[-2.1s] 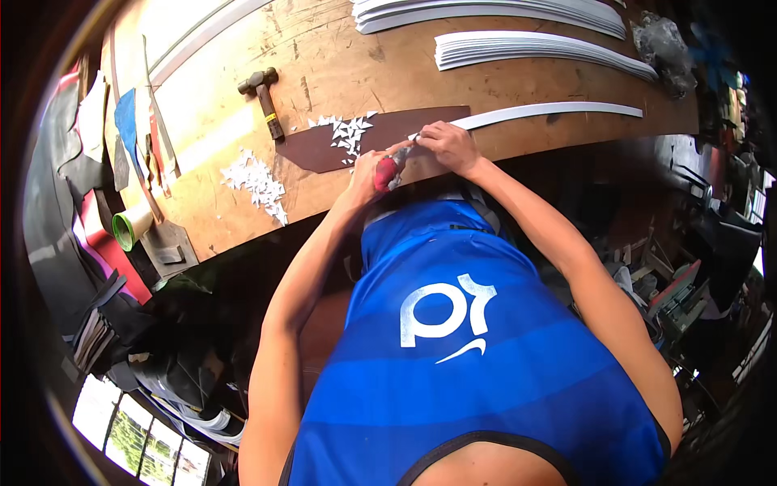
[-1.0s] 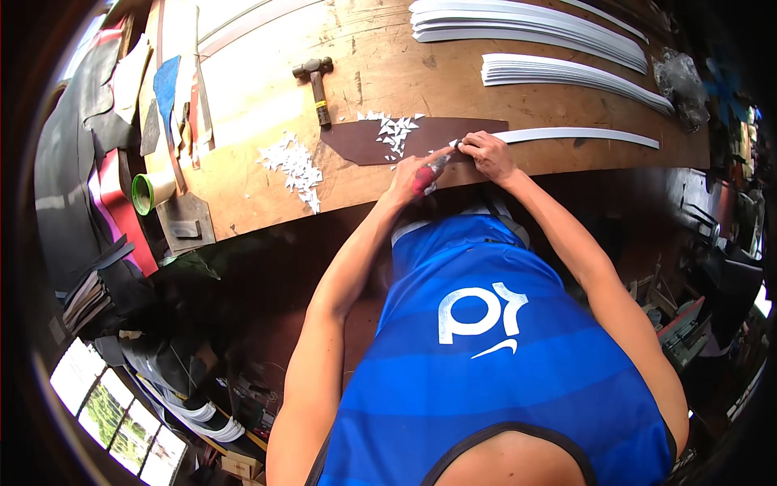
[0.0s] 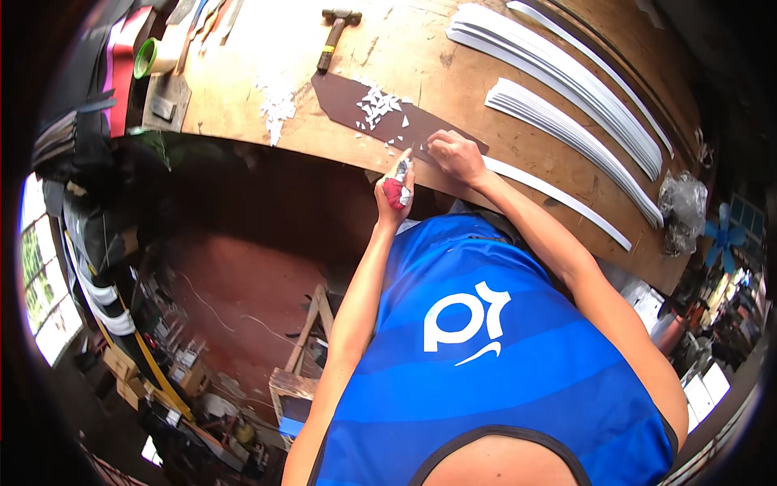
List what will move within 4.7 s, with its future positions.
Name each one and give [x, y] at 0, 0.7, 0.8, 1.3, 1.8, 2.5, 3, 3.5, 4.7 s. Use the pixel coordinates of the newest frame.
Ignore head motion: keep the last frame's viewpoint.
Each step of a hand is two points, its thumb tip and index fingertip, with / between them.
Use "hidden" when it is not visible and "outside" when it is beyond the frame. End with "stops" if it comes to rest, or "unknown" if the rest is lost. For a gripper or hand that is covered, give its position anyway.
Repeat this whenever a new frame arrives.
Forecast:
red-handled utility knife: [398, 183] [422, 190] [423, 193] [427, 198] [433, 197] [412, 195] [363, 136] [438, 147] [440, 29]
small dark metal template: [426, 147] [425, 146] [424, 148] [424, 149] [426, 150] [428, 146] [509, 169] [501, 214] hidden
long white strip: [543, 187] [524, 177] [524, 177] [518, 171] [518, 173] [538, 184] [547, 189] [553, 193] [584, 106]
left hand: [412, 168]/[410, 151] [427, 171]/[418, 158] [428, 173]/[419, 160] [430, 175]/[421, 161] [434, 175]/[424, 159] [418, 176]/[412, 160] [388, 132]/[395, 124] [427, 150]/[434, 137] [438, 35]/[433, 31]
right hand: [431, 153]/[434, 152] [432, 153]/[430, 151] [432, 154]/[429, 151] [435, 155]/[430, 152] [436, 158]/[430, 153] [437, 153]/[431, 150] [514, 152]/[510, 143] [511, 191]/[504, 192] [631, 171]/[631, 177]

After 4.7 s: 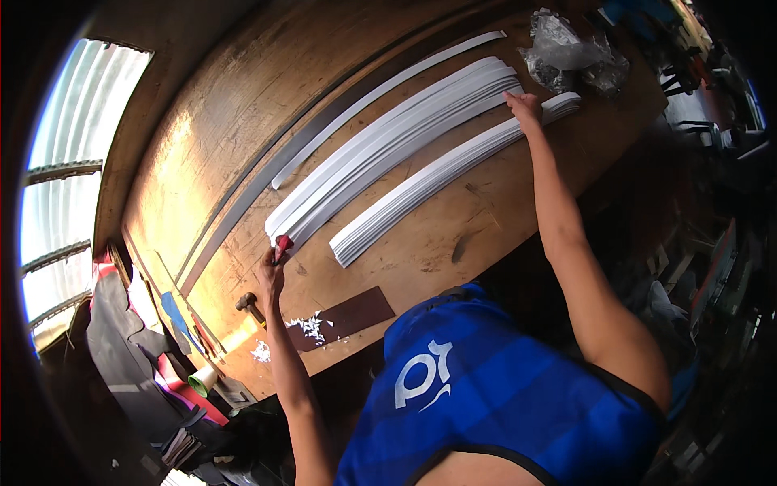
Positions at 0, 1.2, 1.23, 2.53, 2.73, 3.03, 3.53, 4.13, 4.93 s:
red-handled utility knife: [282, 247] [313, 334] [317, 340] [359, 333] [350, 341] [352, 347] [342, 352] [356, 348] [364, 348]
small dark metal template: hidden hidden hidden [401, 278] [400, 278] [399, 280] [390, 278] [387, 272] [359, 307]
long white strip: [388, 159] [372, 175] [372, 175] hidden hidden hidden hidden hidden hidden
long white strip: hidden [431, 174] [427, 177] [427, 237] [428, 237] [426, 238] [419, 244] [414, 240] [402, 252]
left hand: [285, 254]/[282, 251] [321, 325]/[316, 325] [326, 328]/[321, 328] [362, 324]/[355, 319] [350, 330]/[344, 325] [355, 335]/[347, 329] [344, 340]/[339, 334] [355, 338]/[343, 332] [357, 337]/[346, 331]
right hand: [501, 97]/[509, 100] [385, 216]/[379, 204] [385, 226]/[378, 213] [405, 282]/[395, 279] [405, 283]/[395, 279] [404, 283]/[394, 280] [396, 287]/[385, 280] [390, 279]/[382, 272] [370, 306]/[355, 305]

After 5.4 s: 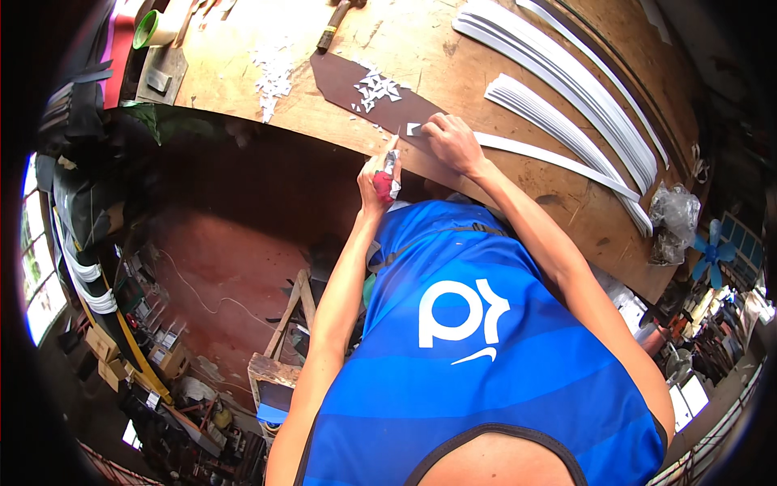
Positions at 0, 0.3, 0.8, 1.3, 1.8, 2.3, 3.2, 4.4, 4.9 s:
red-handled utility knife: [387, 174] [392, 171] [396, 175] [400, 175] [398, 177] [400, 179] [393, 178] [370, 154] [374, 152]
left hand: [397, 160]/[395, 138] [401, 157]/[398, 140] [406, 157]/[402, 139] [408, 157]/[403, 138] [409, 160]/[404, 136] [410, 165]/[407, 138] [407, 161]/[405, 140] [386, 151]/[404, 134] [393, 148]/[411, 129]

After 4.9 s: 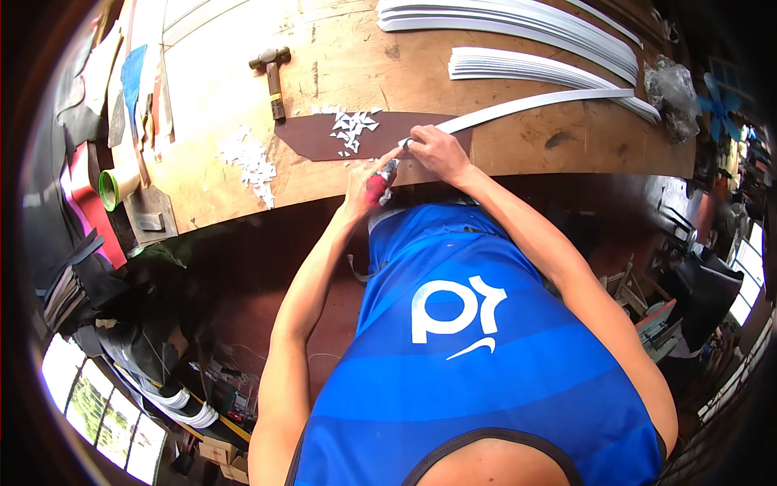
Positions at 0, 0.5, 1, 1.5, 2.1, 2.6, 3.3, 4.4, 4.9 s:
red-handled utility knife: [381, 181] [388, 177] [384, 180] [382, 181] [364, 177] [387, 189] [429, 186] [428, 181] [376, 196]
left hand: [396, 168]/[402, 143] [397, 169]/[403, 143] [393, 175]/[399, 147] [395, 172]/[401, 148] [382, 161]/[381, 143] [394, 170]/[385, 155] [423, 168]/[409, 159] [422, 164]/[408, 160] [375, 175]/[368, 166]
right hand: [415, 149]/[417, 148] [415, 147]/[420, 147] [414, 147]/[420, 146] [414, 147]/[421, 146] [415, 147]/[421, 144] [408, 140]/[414, 135] [405, 139]/[400, 138] [404, 140]/[398, 140] [414, 140]/[407, 129]

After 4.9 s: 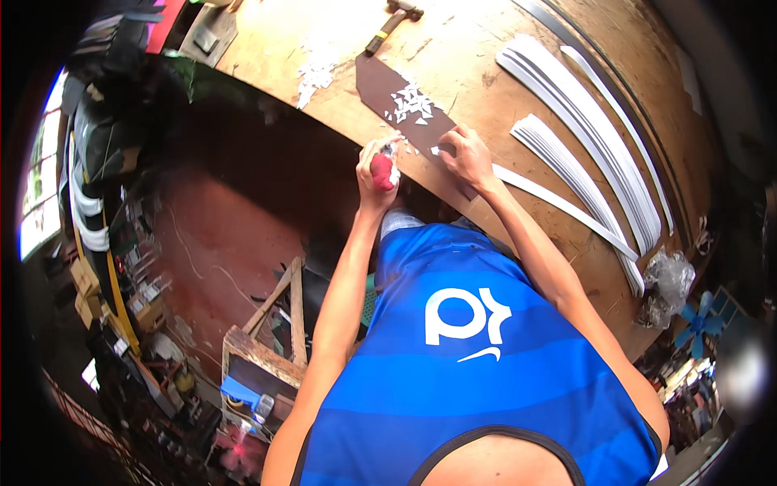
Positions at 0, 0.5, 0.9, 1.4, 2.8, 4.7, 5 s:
red-handled utility knife: [384, 166] [449, 155] [429, 127] [465, 40] [417, 95] [396, 169] [390, 169]
small dark metal template: [447, 148] [498, 210] [529, 206] hidden hidden hidden [493, 152]
long white strip: [546, 196] [539, 191] [545, 194] [591, 163] [582, 153] hidden hidden
long white strip: hidden hidden hidden hidden [598, 200] [593, 197] [572, 203]
left hand: [397, 150]/[398, 140] [431, 156]/[442, 143] [420, 135]/[425, 130] [460, 48]/[458, 40] [440, 102]/[436, 97] [414, 164]/[424, 147] [413, 162]/[417, 147]
right hand: [444, 154]/[447, 141] [505, 191]/[496, 190] [546, 191]/[543, 185] [636, 242]/[634, 245] [509, 146]/[522, 134] [534, 132]/[540, 122] [488, 152]/[493, 146]

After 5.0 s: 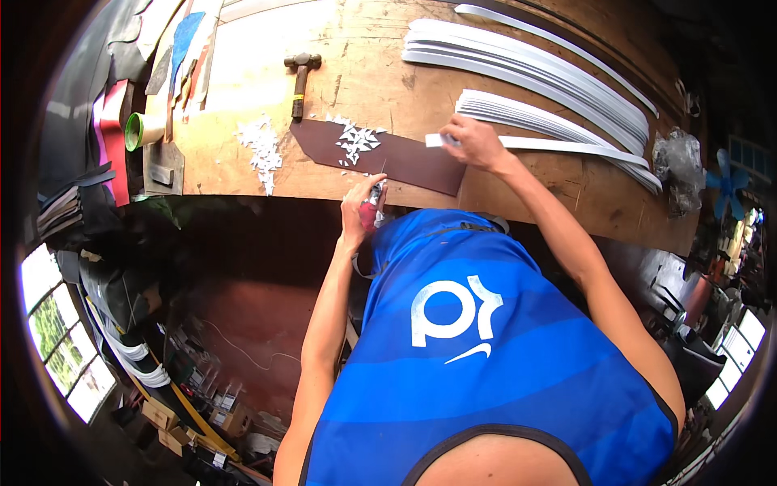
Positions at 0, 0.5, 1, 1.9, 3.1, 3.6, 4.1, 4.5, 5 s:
red-handled utility knife: [370, 207] [377, 200] [373, 206] [400, 212] [405, 212] [406, 212] [404, 213] [379, 206] [374, 201]
small dark metal template: [450, 141] [430, 153] [410, 165] stops
long white strip: [546, 145] [536, 151] [528, 150] stops
left hand: [386, 189]/[382, 175] [387, 185]/[383, 172] [386, 188]/[384, 176] [405, 190]/[397, 177] [408, 189]/[399, 176] [411, 195]/[402, 176] [410, 194]/[401, 175] [392, 189]/[386, 173] [392, 192]/[395, 173]
right hand: [446, 144]/[447, 135] [416, 167]/[408, 155] [416, 171]/[413, 165] [418, 171]/[415, 166] [419, 172]/[416, 169] [432, 168]/[422, 161] [430, 169]/[423, 164] [414, 172]/[423, 170] [412, 169]/[422, 170]

